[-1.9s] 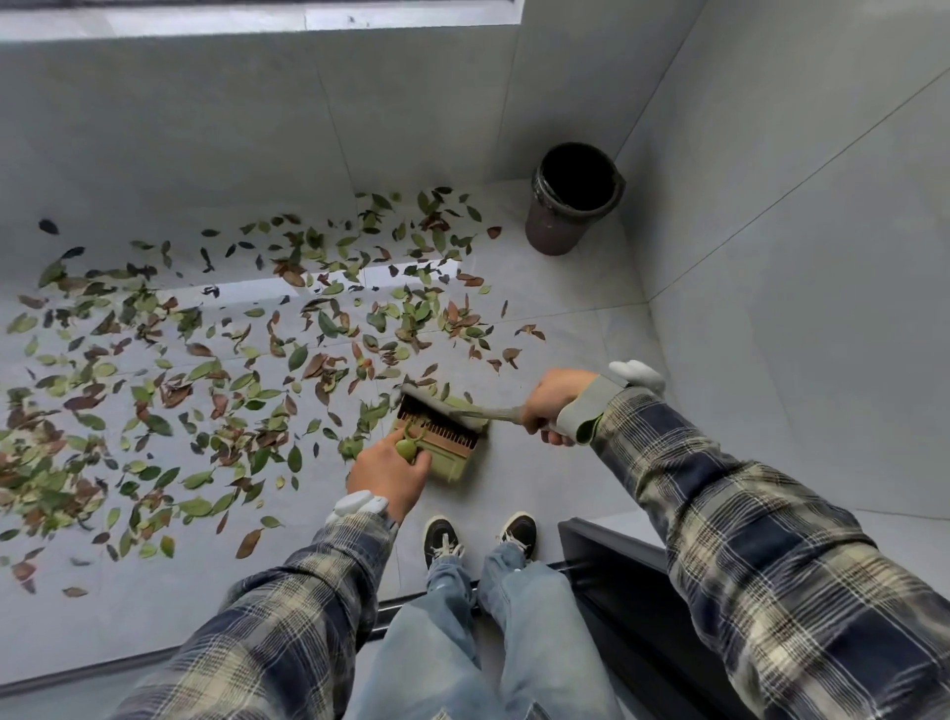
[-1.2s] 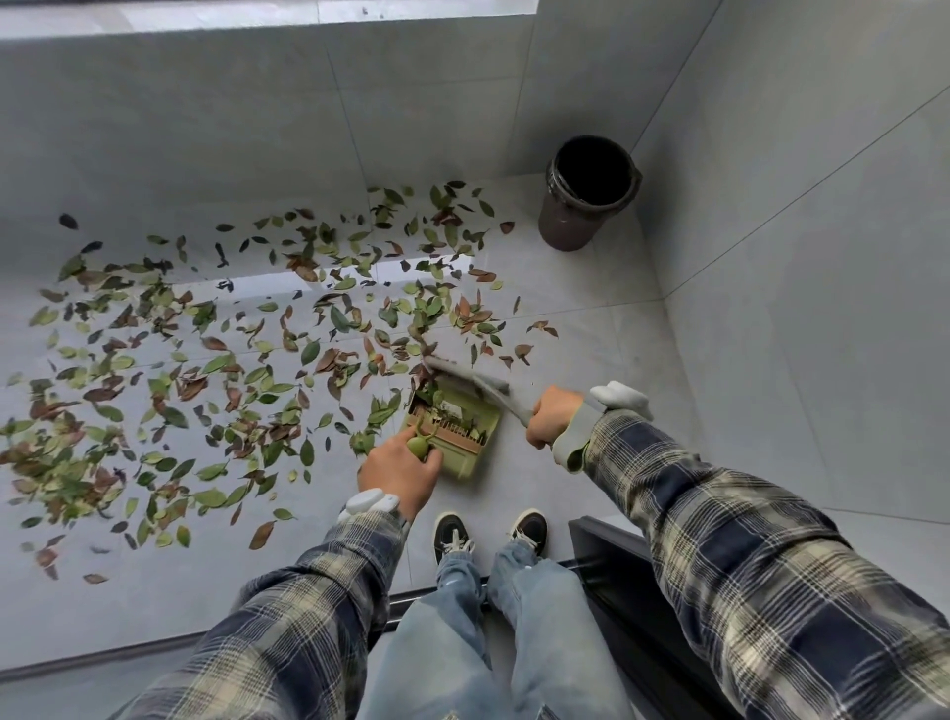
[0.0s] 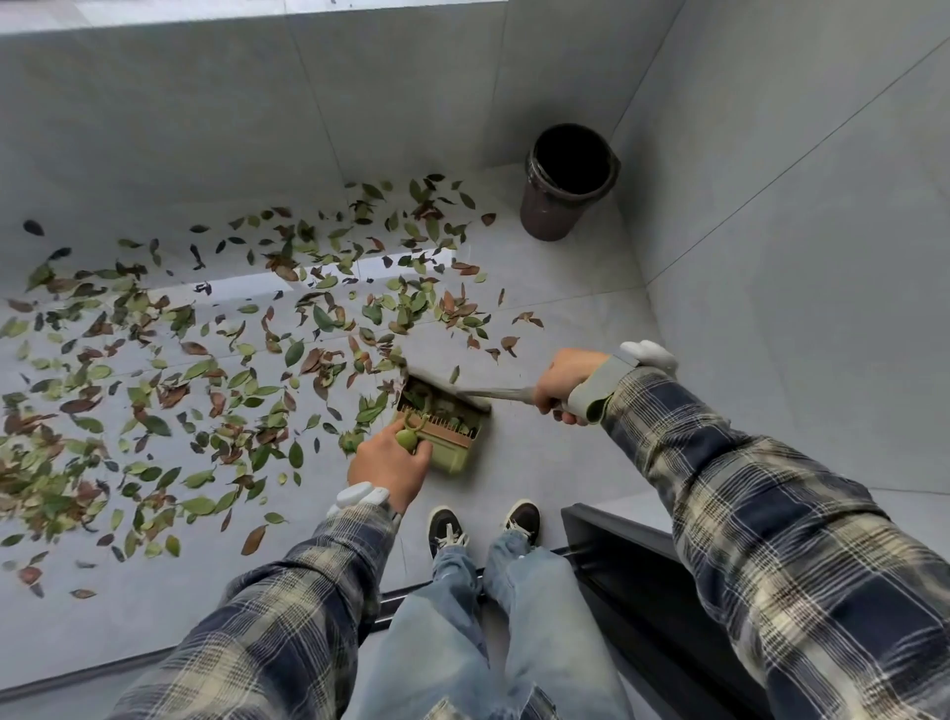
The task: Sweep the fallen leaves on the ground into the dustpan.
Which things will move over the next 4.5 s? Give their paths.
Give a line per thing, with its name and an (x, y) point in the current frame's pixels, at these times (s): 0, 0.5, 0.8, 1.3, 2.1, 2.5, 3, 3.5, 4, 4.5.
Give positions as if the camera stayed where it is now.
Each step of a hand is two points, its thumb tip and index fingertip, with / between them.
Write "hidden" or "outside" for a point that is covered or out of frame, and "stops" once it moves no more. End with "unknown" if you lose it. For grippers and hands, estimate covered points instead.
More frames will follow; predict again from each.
green long-handled dustpan: (441, 428) (438, 420) (440, 420) (441, 423) (451, 446) (453, 472) (456, 468) (441, 452) stops
gray-green broom: (463, 392) (488, 330) (464, 382) (481, 342) (512, 389) (552, 417) (503, 393) (465, 413) (469, 397) (469, 433)
bunch of green and brown leaves: (457, 316) (455, 320) (436, 399) (439, 402) (452, 428) (454, 453) (458, 449) (439, 431) (444, 425) (465, 390)
left hand: (423, 437)/(414, 428) (427, 434)/(411, 422) (424, 434)/(410, 424) (425, 434)/(414, 425) (422, 455)/(416, 462) (419, 479)/(416, 482) (426, 483)/(420, 477) (419, 467)/(411, 471) (422, 463)/(412, 462) (412, 462)/(404, 471)
right hand: (543, 408)/(551, 411) (529, 411)/(533, 410) (523, 412)/(529, 405) (540, 386)/(543, 386) (560, 437)/(569, 432) (558, 471)/(566, 469) (548, 442)/(550, 443) (511, 461)/(526, 464) (519, 450)/(525, 451) (559, 443)/(563, 442)

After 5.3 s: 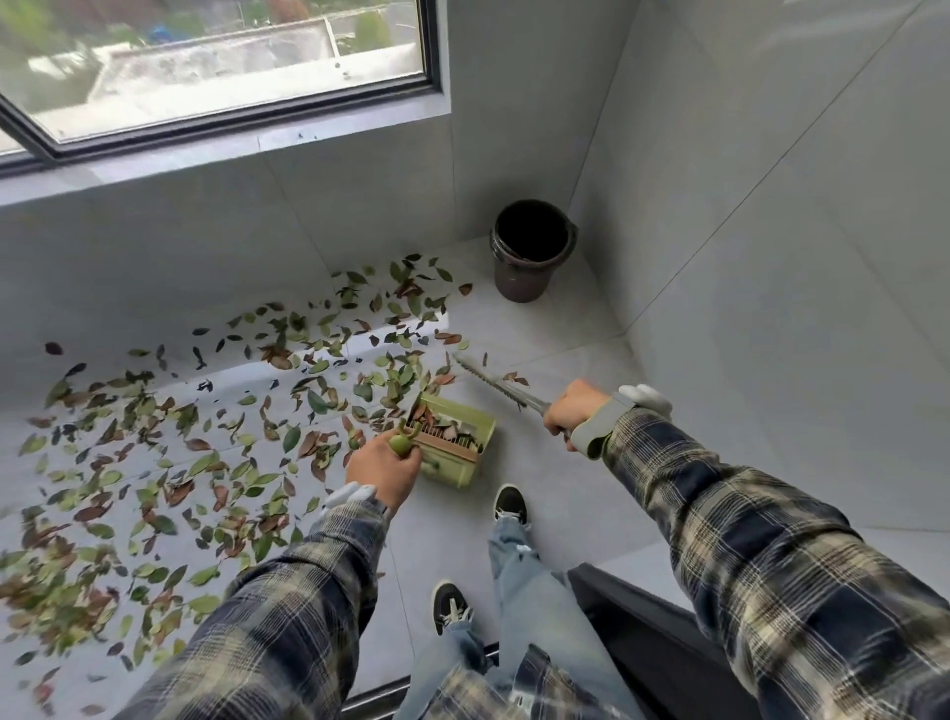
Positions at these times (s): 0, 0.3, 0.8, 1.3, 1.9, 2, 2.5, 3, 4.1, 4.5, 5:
green long-handled dustpan: (448, 441) (474, 396) (464, 371) (437, 379) (422, 379) stops
gray-green broom: (503, 387) (534, 330) (512, 318) (456, 302) (425, 309) (424, 307) (433, 336) (425, 303) (421, 315) (425, 312) (427, 322)
bunch of green and brown leaves: (448, 426) (473, 384) (462, 359) (436, 367) (417, 367) (418, 365) (417, 362) (417, 360) (415, 356) (417, 361) (416, 363)
left hand: (421, 445)/(415, 449) (440, 408)/(439, 411) (436, 387)/(436, 389) (412, 399)/(414, 400) (407, 398)/(403, 408) (410, 397)/(405, 407) (410, 389)/(404, 393) stops
right hand: (552, 434)/(557, 432) (562, 375)/(570, 375) (526, 370)/(527, 366) (501, 340)/(503, 339) (486, 339)/(486, 342) (484, 341)/(486, 343) (494, 318)/(500, 319) (479, 335)/(482, 336) (477, 343)/(480, 339) (489, 304)/(495, 293) (490, 360)/(490, 361)

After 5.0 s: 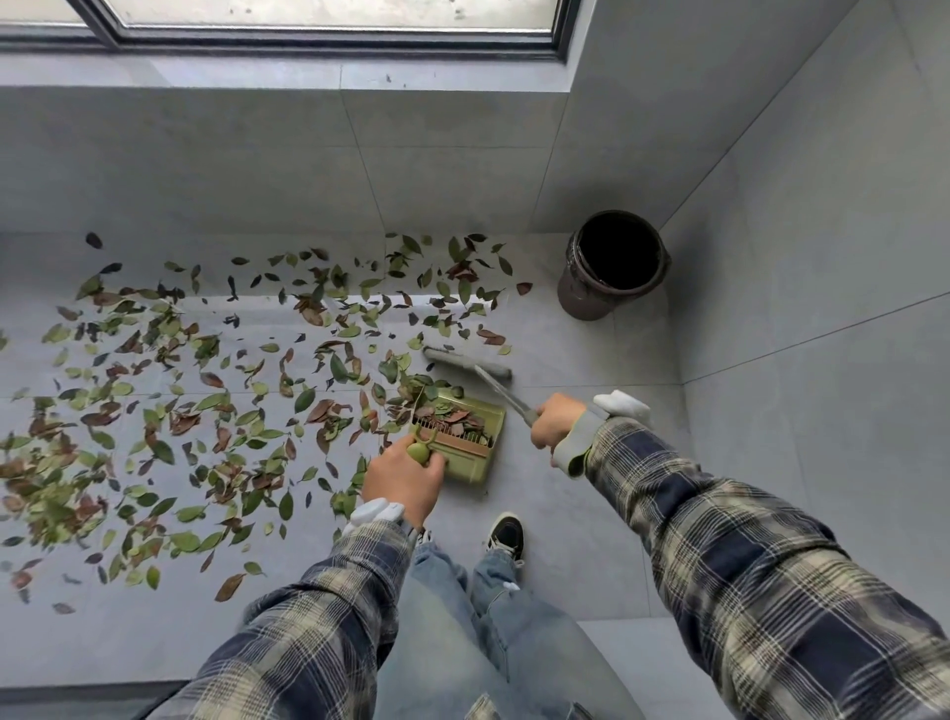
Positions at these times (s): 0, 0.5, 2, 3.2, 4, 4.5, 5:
green long-handled dustpan: (456, 436) (462, 453) (476, 418) (411, 308) (418, 307) (410, 299) (411, 303)
gray-green broom: (479, 373) (497, 414) (535, 345) (448, 212) (445, 250) (436, 261) (444, 235)
bunch of green and brown leaves: (453, 420) hidden (479, 401) (413, 296) (420, 285) stops
left hand: (435, 451)/(425, 457) (435, 462)/(424, 465) (428, 430)/(422, 451) (386, 327)/(382, 337) (399, 320)/(394, 327) stops
right hand: (542, 445)/(542, 441) (588, 432)/(594, 425) (587, 410)/(592, 398) (490, 289)/(496, 287) (516, 287)/(517, 293) (492, 304)/(492, 311) (507, 276)/(510, 280)

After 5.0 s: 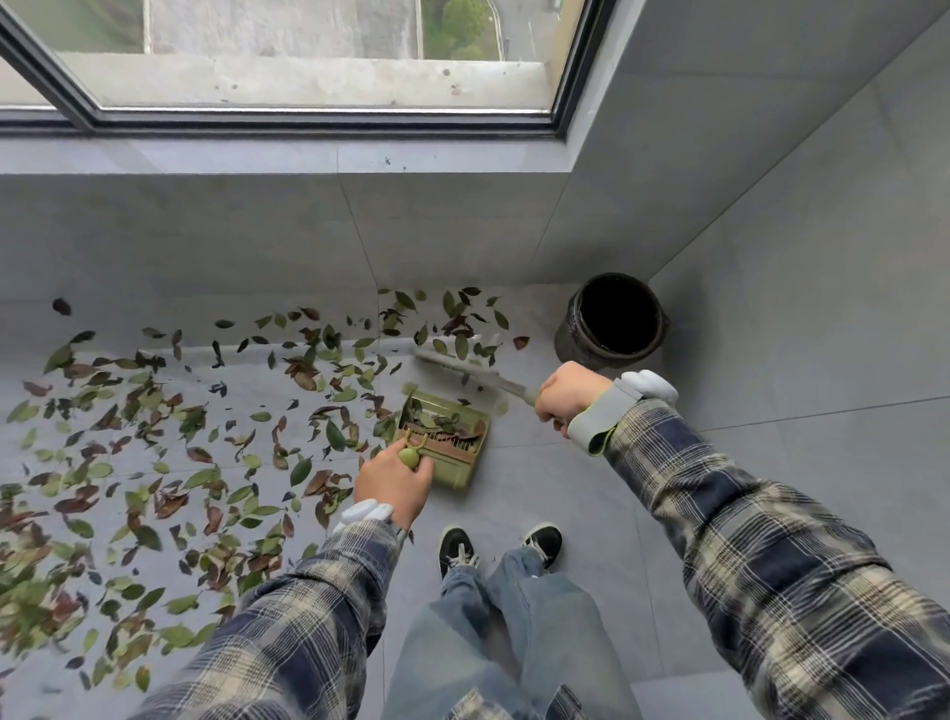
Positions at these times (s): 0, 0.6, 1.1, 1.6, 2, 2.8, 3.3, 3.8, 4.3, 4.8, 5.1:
green long-handled dustpan: (441, 439) (445, 438) (448, 437) (448, 430) (450, 434) (453, 449) (463, 475) (469, 478) (465, 483) (474, 464) (501, 419)
gray-green broom: (475, 373) (466, 403) (475, 341) (467, 381) (467, 355) (476, 392) (513, 399) (500, 441) (491, 462) (513, 406) (539, 355)
bunch of green and brown leaves: (444, 423) (448, 420) (451, 418) (450, 413) (454, 417) (461, 437) (471, 461) (473, 461) (470, 472) (479, 450) (507, 403)
left hand: (424, 456)/(417, 467) (429, 453)/(419, 453) (429, 451)/(421, 461) (433, 448)/(425, 458) (432, 450)/(424, 461) (434, 462)/(424, 471) (425, 493)/(419, 504) (443, 497)/(435, 503) (435, 495)/(429, 504) (442, 471)/(436, 487) (462, 413)/(456, 430)
right hand: (545, 421)/(546, 419) (528, 428)/(534, 423) (535, 395)/(535, 394) (522, 415)/(528, 407) (539, 394)/(539, 393) (551, 439)/(557, 435) (549, 459)/(557, 457) (562, 461)/(571, 460) (563, 500)/(569, 501) (610, 453)/(609, 447) (612, 420)/(613, 416)

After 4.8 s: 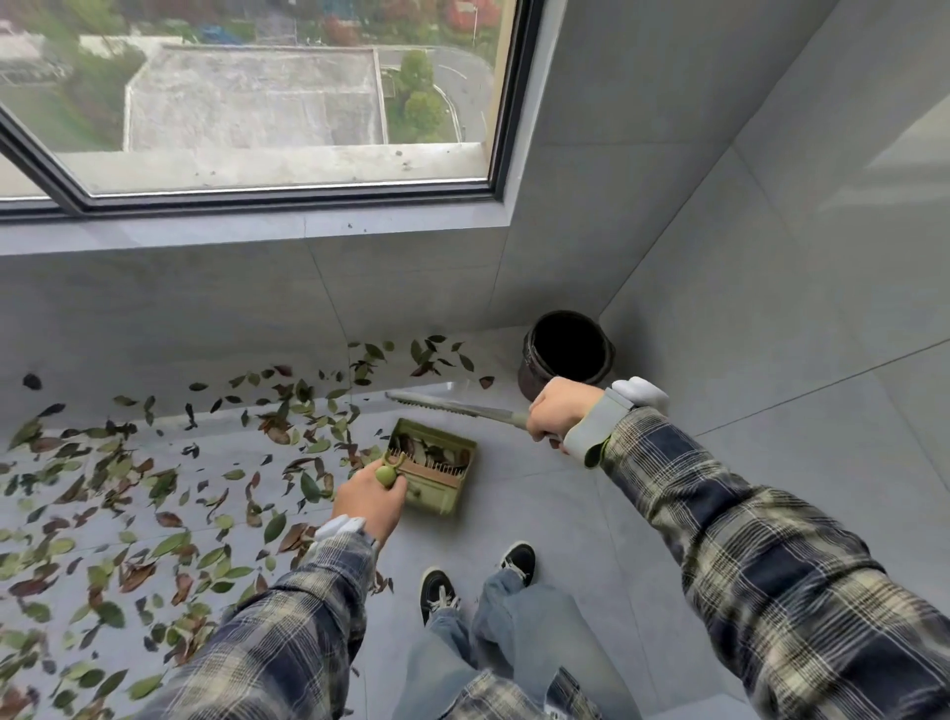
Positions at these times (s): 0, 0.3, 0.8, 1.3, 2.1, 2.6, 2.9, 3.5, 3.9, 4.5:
green long-handled dustpan: (429, 466) (450, 424) (463, 350) (441, 330) (430, 329) (432, 329) (431, 327) (433, 326) (436, 322) (440, 330)
gray-green broom: (456, 407) (477, 365) (477, 293) (456, 322) (440, 302) (440, 274) (446, 288) (445, 276) (448, 295) (490, 284)
bunch of green and brown leaves: (432, 453) (454, 410) (466, 338) (443, 317) (431, 317) (433, 316) (432, 317) (434, 314) stops
left hand: (401, 475)/(395, 489) (416, 422)/(410, 436) (433, 351)/(428, 362) (418, 342)/(414, 352) (415, 343)/(410, 352) (414, 339)/(412, 348) (415, 337)/(413, 346) (416, 335)/(412, 345) (418, 330)/(415, 341) (418, 342)/(417, 351)
right hand: (539, 436)/(541, 436) (542, 413)/(545, 412) (530, 334)/(532, 340) (507, 363)/(516, 362) (497, 320)/(502, 319) (493, 303)/(496, 304) (495, 331)/(503, 335) (495, 314)/(502, 316) (506, 313)/(516, 316) (519, 325)/(523, 319)

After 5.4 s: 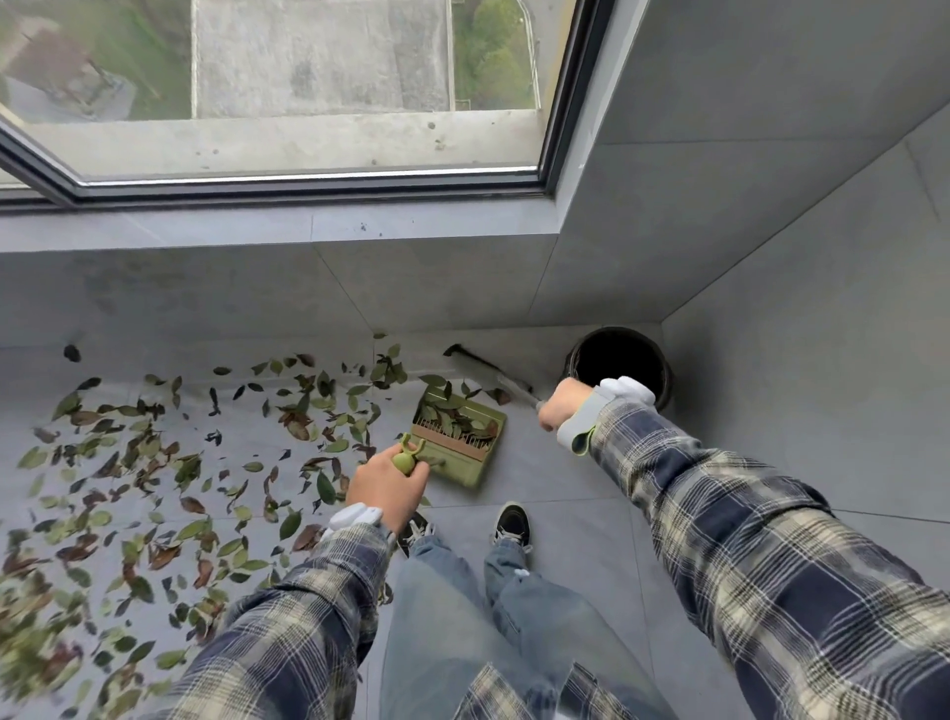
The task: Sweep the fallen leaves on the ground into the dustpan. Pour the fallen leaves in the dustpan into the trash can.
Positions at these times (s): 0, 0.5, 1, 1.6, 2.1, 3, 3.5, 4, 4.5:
green long-handled dustpan: (453, 438) (455, 439) (452, 440) (446, 431) (438, 433) (430, 470) (512, 554) (641, 583) (767, 618)
gray-green broom: (496, 374) (512, 363) (476, 373) (469, 385) (464, 380) (471, 401) (577, 501) (776, 549) (924, 624)
bunch of green and brown leaves: (456, 420) (458, 421) (456, 418) (448, 413) (441, 415) (437, 453) (527, 536) (670, 563) (802, 606)
left hand: (423, 460)/(417, 471) (416, 459)/(411, 474) (415, 462)/(411, 473) (407, 449)/(401, 464) (411, 449)/(406, 463) (394, 467)/(390, 482) (479, 490)/(476, 511) (609, 466)/(593, 460) (764, 495)/(756, 484)
right hand: (545, 430)/(561, 428) (540, 427)/(547, 427) (537, 406)/(540, 405) (536, 402)/(536, 396) (517, 441)/(530, 431) (529, 470)/(555, 460) (693, 567)/(693, 561) (890, 648)/(904, 633) outside

